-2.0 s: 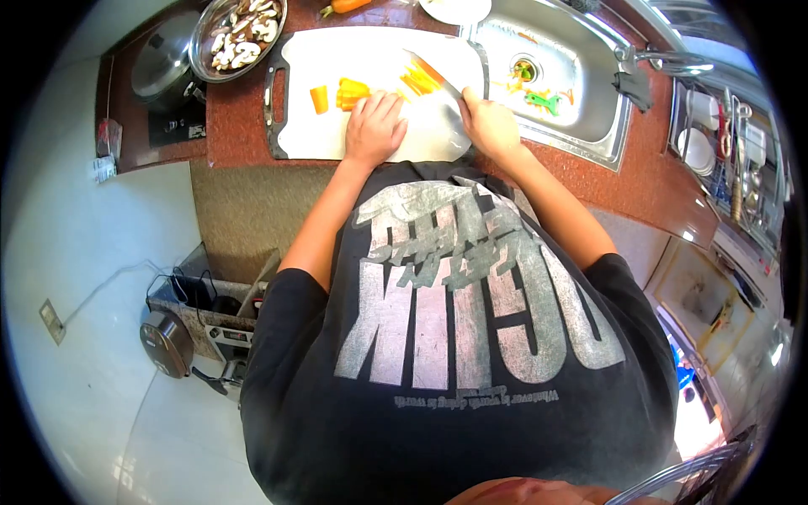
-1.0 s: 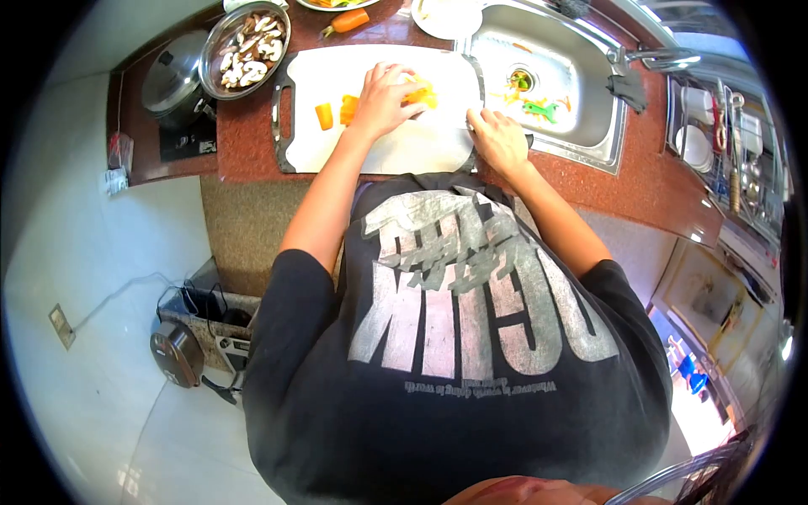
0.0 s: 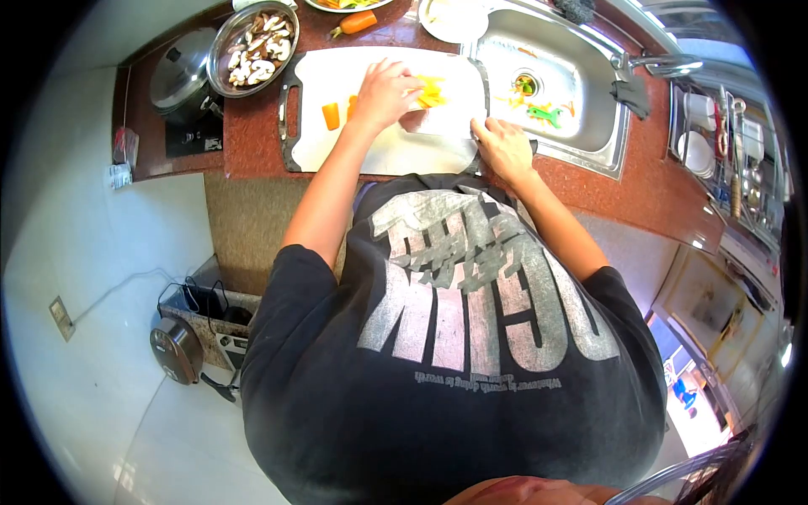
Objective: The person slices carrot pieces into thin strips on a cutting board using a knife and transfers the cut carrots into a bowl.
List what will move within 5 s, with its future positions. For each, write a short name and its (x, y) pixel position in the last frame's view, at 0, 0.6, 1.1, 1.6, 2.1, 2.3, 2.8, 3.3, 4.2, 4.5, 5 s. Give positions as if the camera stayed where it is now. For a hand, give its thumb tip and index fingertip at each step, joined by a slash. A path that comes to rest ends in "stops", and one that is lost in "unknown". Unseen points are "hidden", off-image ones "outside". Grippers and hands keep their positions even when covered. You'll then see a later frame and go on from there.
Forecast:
kitchen knife: (452, 125) (451, 127) (435, 106) (452, 84) (447, 116) (445, 121) (442, 125) (442, 125) (434, 138) stops
stack of carrot slices: hidden hidden (368, 116) (417, 133) (416, 130) (416, 127) hidden hidden (415, 125) stops
left hand: (419, 90)/(415, 86) (387, 78)/(382, 73) (366, 128)/(362, 108) (409, 130)/(416, 120) (424, 135)/(410, 118) (415, 140)/(407, 120) (409, 144)/(411, 132) (407, 140)/(405, 126) (402, 145)/(412, 132) stops
right hand: (484, 138)/(476, 126) (479, 144)/(478, 133) (456, 118)/(462, 119) (465, 104)/(468, 106) (468, 137)/(472, 134) (473, 146)/(471, 139) (473, 152)/(466, 140) (461, 141)/(465, 137) (463, 152)/(457, 141) (459, 159)/(453, 147) (462, 160)/(464, 158)

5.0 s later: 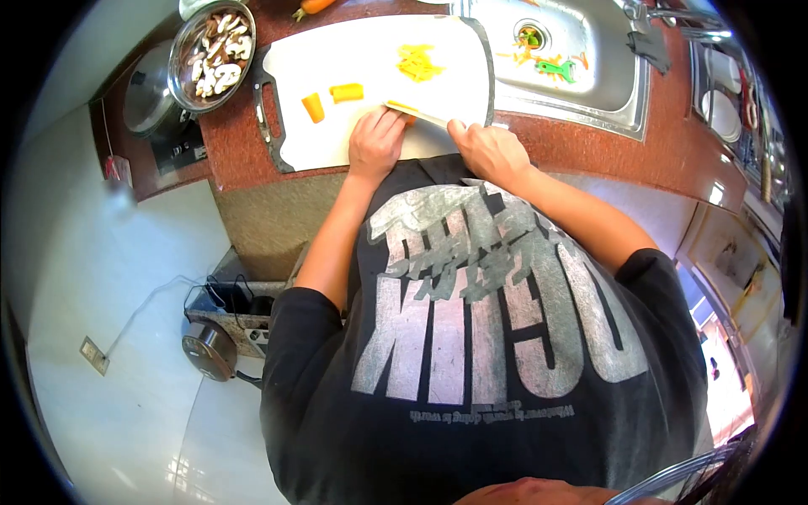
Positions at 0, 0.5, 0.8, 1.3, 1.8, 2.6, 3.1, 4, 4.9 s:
kitchen knife: (429, 117) (428, 116) (422, 109) (422, 114) (425, 117) (425, 114) (421, 115) (415, 116) (404, 111)
right hand: (465, 139)/(467, 137) (463, 138)/(464, 136) (452, 130)/(451, 125) (456, 134)/(455, 130) (462, 136)/(460, 131) (461, 134)/(455, 128) (455, 133)/(453, 129) (453, 133)/(448, 125) (442, 126)/(440, 121)

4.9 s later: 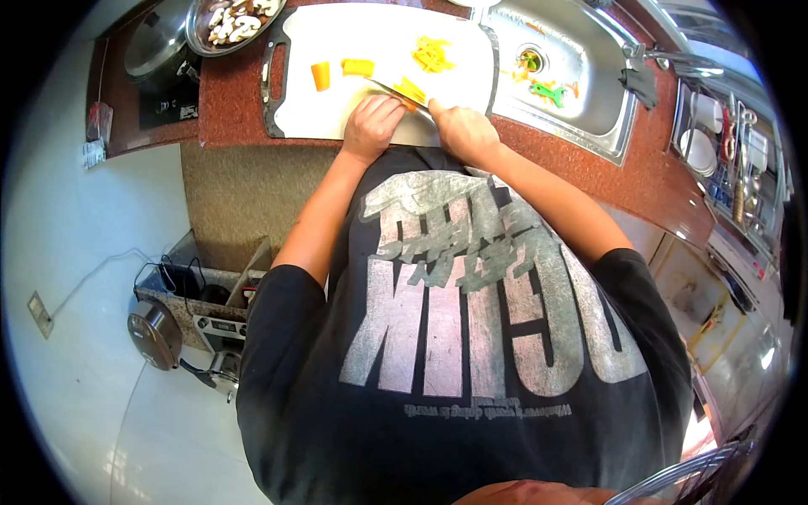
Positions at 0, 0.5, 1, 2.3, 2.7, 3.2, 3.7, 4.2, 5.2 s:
kitchen knife: (409, 100) (414, 107) (421, 114) (431, 107) (448, 75) (457, 33) outside (485, 61) (455, 70)
bunch of thin carrot strips: (432, 54) (432, 54) (432, 54) (432, 54) (434, 52) (434, 39) outside outside outside
stack of carrot slices: (409, 93) (408, 93) (407, 92) (408, 92) (424, 68) (428, 45) outside outside outside
stack of carrot slices: (357, 67) (357, 67) (357, 67) (357, 67) (357, 67) (357, 67) (357, 67) (357, 67) (401, 82)
left hand: (400, 113)/(405, 106) (401, 112)/(403, 106) (400, 111)/(401, 105) (391, 86)/(408, 72) (433, 36)/(440, 23) (448, 48)/(442, 27) outside (345, 48)/(342, 27) (390, 86)/(395, 69)
right hand: (443, 121)/(441, 116) (446, 125)/(443, 116) (451, 132)/(450, 125) (457, 124)/(449, 101) (467, 95)/(461, 72) (463, 59)/(457, 31) (480, 5)/outside (503, 98)/(507, 82) (472, 94)/(477, 98)

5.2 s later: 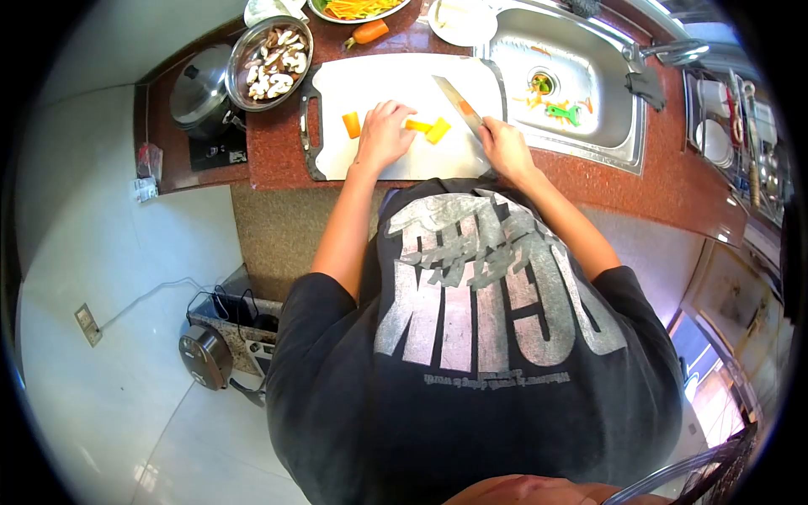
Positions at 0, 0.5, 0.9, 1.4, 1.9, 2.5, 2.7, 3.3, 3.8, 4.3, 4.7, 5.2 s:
kitchen knife: (465, 109) (464, 113) (450, 107) (462, 101) (438, 115) (438, 120) (429, 108) (427, 108) (424, 111) (425, 112) (437, 121) (436, 119)
stack of carrot slices: (418, 126) (411, 118) (419, 114) (419, 113) (419, 116) (423, 115) stops
flat carrot piece: (438, 130) (438, 130) (438, 130) (435, 137) (423, 148) stops
left hand: (411, 130)/(413, 115) (403, 122)/(401, 119) (409, 116)/(410, 108) (436, 147)/(434, 132) (416, 122)/(419, 115) (422, 120)/(423, 115) stops
right hand: (482, 129)/(488, 132) (480, 133)/(485, 130) (471, 123)/(477, 119) (482, 126)/(486, 122) (469, 145)/(462, 134) (466, 142)/(465, 138) (457, 128)/(457, 124) (454, 127)/(453, 120) (452, 129)/(451, 124) (454, 131)/(451, 124) (463, 139)/(461, 132) (465, 138)/(464, 134)

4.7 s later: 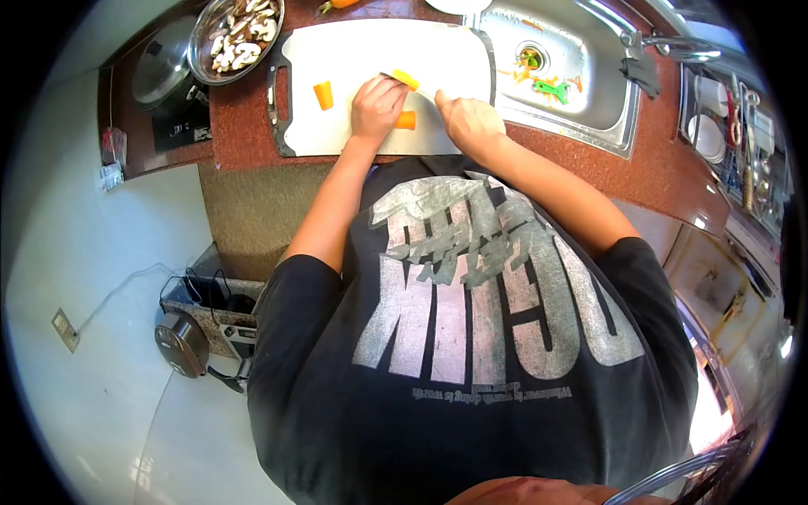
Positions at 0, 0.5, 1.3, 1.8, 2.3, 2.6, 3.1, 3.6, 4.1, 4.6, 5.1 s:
kitchen knife: (422, 92) (420, 90) (398, 71) (423, 83) (427, 94) (425, 99) (426, 101) (423, 99) (428, 101) (431, 103) (423, 98)
flat carrot piece: (404, 120) (404, 120) (404, 120) (400, 107) (401, 104) (408, 98) (410, 98) (411, 97) stops
left hand: (406, 90)/(408, 86) (407, 90)/(407, 88) (404, 88)/(403, 88) (394, 114)/(398, 107) (401, 119)/(403, 103) (410, 109)/(406, 92) (406, 108)/(407, 95) (409, 109)/(410, 95) stops
right hand: (450, 112)/(448, 105) (452, 111)/(451, 107) (427, 87)/(428, 84) (446, 100)/(451, 98) (457, 117)/(455, 112) (456, 117)/(453, 111) (457, 128)/(457, 122) (453, 126)/(453, 119) (459, 127)/(456, 118) (460, 125)/(458, 118) (453, 118)/(451, 112)

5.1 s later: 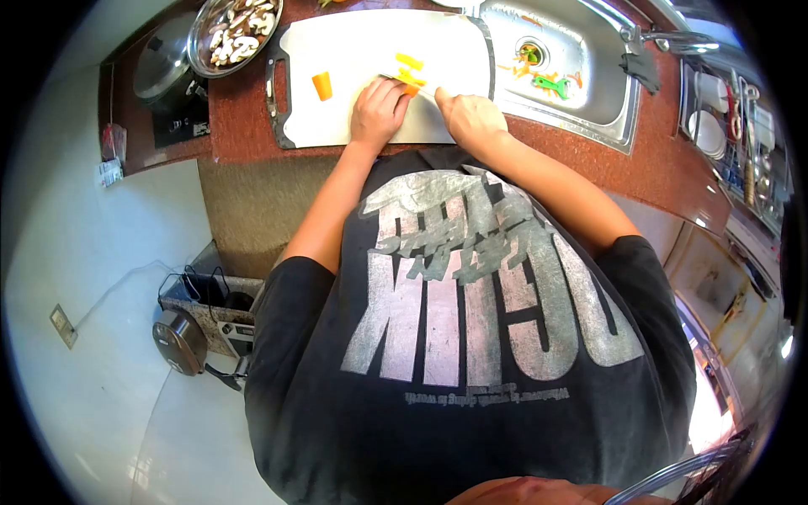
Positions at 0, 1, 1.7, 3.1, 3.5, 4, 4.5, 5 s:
kitchen knife: (419, 91) (405, 79) (414, 92) (396, 81) (411, 88) (412, 88) (412, 82) (396, 75)
right hand: (450, 110)/(448, 105) (441, 97)/(436, 91) (445, 108)/(444, 103) (431, 94)/(428, 91) (443, 113)/(440, 105) (445, 109)/(444, 105) (441, 99)/(442, 95) (425, 92)/(425, 89)

